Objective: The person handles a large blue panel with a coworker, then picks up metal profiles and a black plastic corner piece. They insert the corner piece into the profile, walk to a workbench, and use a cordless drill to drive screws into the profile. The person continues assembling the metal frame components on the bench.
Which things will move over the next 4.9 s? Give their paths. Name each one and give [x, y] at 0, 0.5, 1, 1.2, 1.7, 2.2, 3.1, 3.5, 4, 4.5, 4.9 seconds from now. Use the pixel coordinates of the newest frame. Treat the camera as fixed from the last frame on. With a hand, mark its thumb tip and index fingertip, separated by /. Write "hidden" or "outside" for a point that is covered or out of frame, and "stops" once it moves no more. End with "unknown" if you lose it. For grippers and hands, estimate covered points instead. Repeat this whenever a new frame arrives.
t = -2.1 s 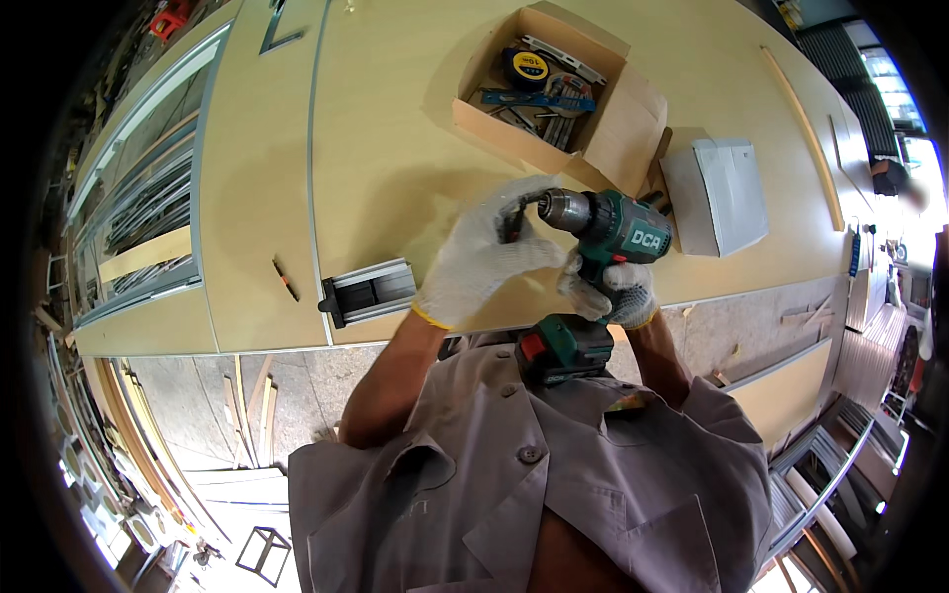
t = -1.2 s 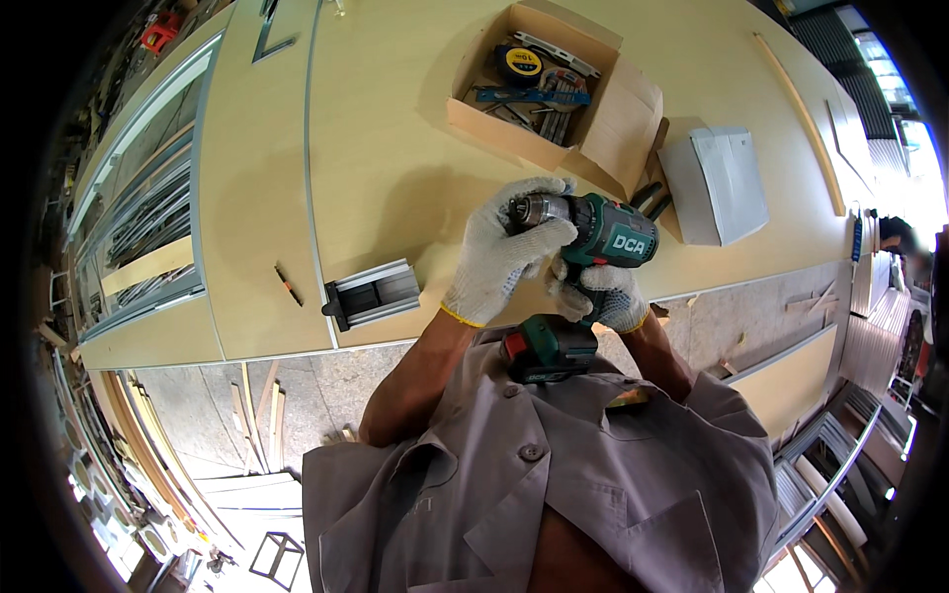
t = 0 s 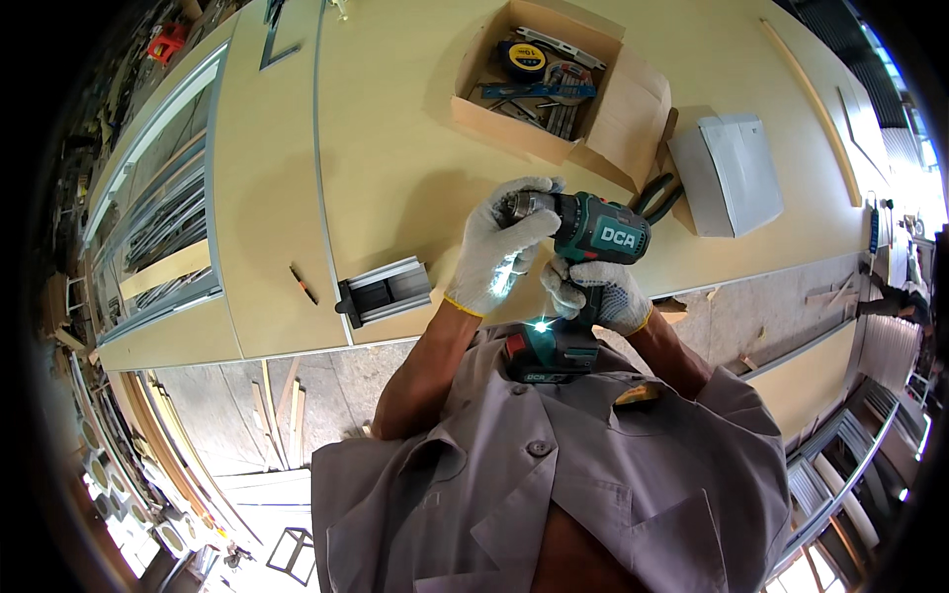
green cordless drill: [590, 248] [592, 246] [595, 239] [605, 227] [594, 225] [595, 230] [592, 232] [581, 239] [570, 244] [573, 227] [577, 227]
black driver bit with orange band: hidden hidden hidden [506, 245] [464, 171] [488, 180] [505, 187] [515, 196] [497, 189] [480, 182] [405, 177]
left hand: [552, 224]/[549, 188] [561, 236]/[557, 188] [586, 232]/[584, 186] [487, 182]/[508, 165] [414, 160]/[418, 151] [448, 173]/[455, 155] [471, 182]/[482, 159] [485, 186]/[495, 167] [503, 185]/[511, 165] [458, 179]/[458, 152] [492, 208]/[513, 155]
right hand: [584, 268]/[560, 270] [593, 269]/[555, 269] [616, 258]/[571, 260] [620, 248]/[578, 248] [602, 245]/[560, 242] [594, 251]/[556, 244] [609, 248]/[565, 255] [610, 238]/[552, 257] [599, 244]/[550, 263] [595, 238]/[534, 248] [568, 252]/[518, 244]

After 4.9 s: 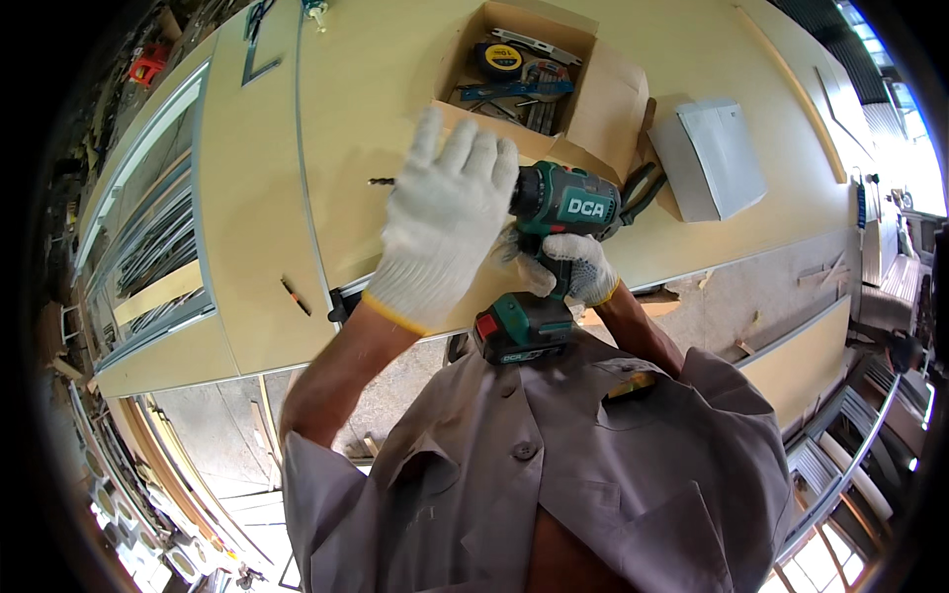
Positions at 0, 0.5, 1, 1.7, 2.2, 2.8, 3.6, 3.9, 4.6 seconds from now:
green cordless drill: [560, 218] [549, 241] [547, 237] [555, 240] [565, 246] [569, 250] [648, 242] [649, 239] [636, 263]
black driver bit with orange band: [389, 181] [402, 177] [400, 185] [424, 179] [440, 175] [440, 153] [566, 166] [561, 171] [497, 188]
left hand: [475, 205]/[492, 151] [471, 196]/[477, 186] [473, 202]/[474, 192] [488, 192]/[489, 194] [502, 195]/[505, 194] [505, 201]/[515, 189] [514, 245]/[504, 239] [522, 253]/[509, 249] [313, 308]/[322, 275]
right hand: [553, 243]/[504, 240] [520, 267]/[512, 269] [523, 258]/[519, 241] [526, 266]/[514, 252] [528, 269]/[522, 266] [532, 270]/[530, 254] [619, 264]/[615, 254] [622, 265]/[609, 247] [603, 297]/[585, 268]

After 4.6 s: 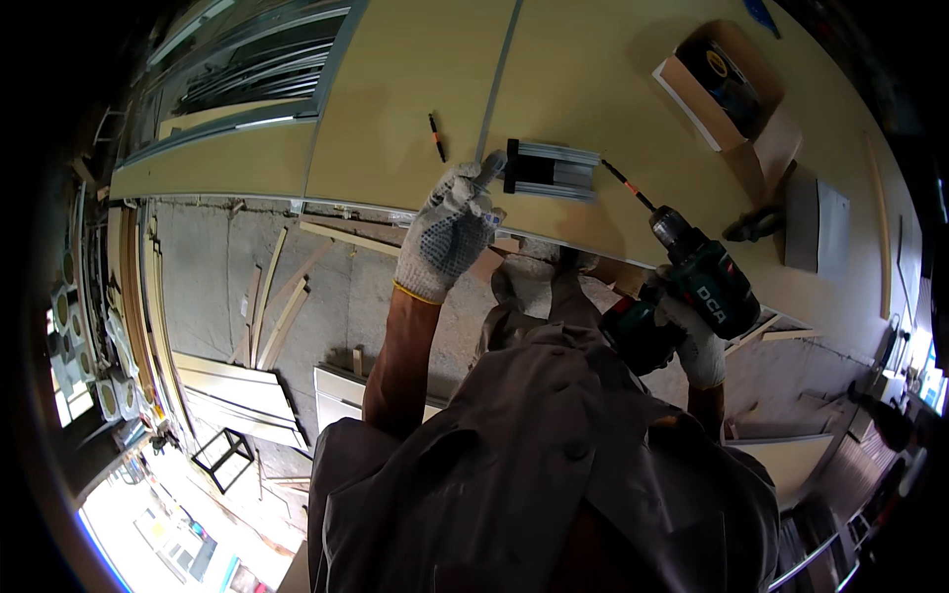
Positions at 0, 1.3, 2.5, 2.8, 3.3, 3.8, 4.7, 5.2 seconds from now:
green cordless drill: [700, 289] [684, 258] [383, 317] [394, 289] [388, 290] [410, 287] [412, 289] [409, 296]
black driver bit with orange band: [627, 184] [609, 179] [364, 315] [377, 297] [369, 305] [396, 299] [395, 300] [391, 306]
short aluminum profile with black corner piece: [550, 169] [542, 178] [373, 319] [390, 309] stops
left hand: [462, 190]/[482, 169] [514, 207]/[525, 178] [379, 331]/[376, 326] [397, 319]/[392, 314] [408, 320]/[405, 316] [392, 331]/[393, 329] [391, 321]/[387, 319] [393, 320]/[390, 318]
right hand: [666, 302]/[662, 275] [661, 283]/[653, 257] [386, 331]/[385, 325] [399, 302]/[397, 297] [394, 301]/[392, 295] [414, 300]/[418, 293] [416, 302]/[420, 294] [413, 308]/[414, 299]

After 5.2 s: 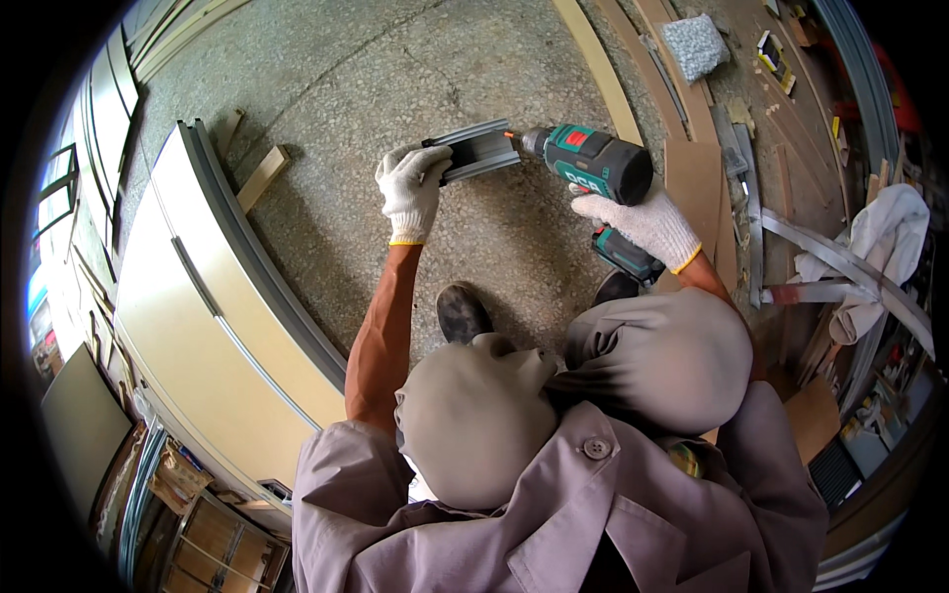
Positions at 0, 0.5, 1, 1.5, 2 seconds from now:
green cordless drill: [593, 169] [588, 170] [582, 170] [592, 171] [573, 175]
black driver bit with orange band: [509, 133] [502, 137] [507, 128] [527, 115] [507, 124]
right hand: [578, 205]/[584, 185] [575, 210]/[577, 181] [569, 208]/[581, 176] [577, 204]/[593, 179] [560, 208]/[575, 187]

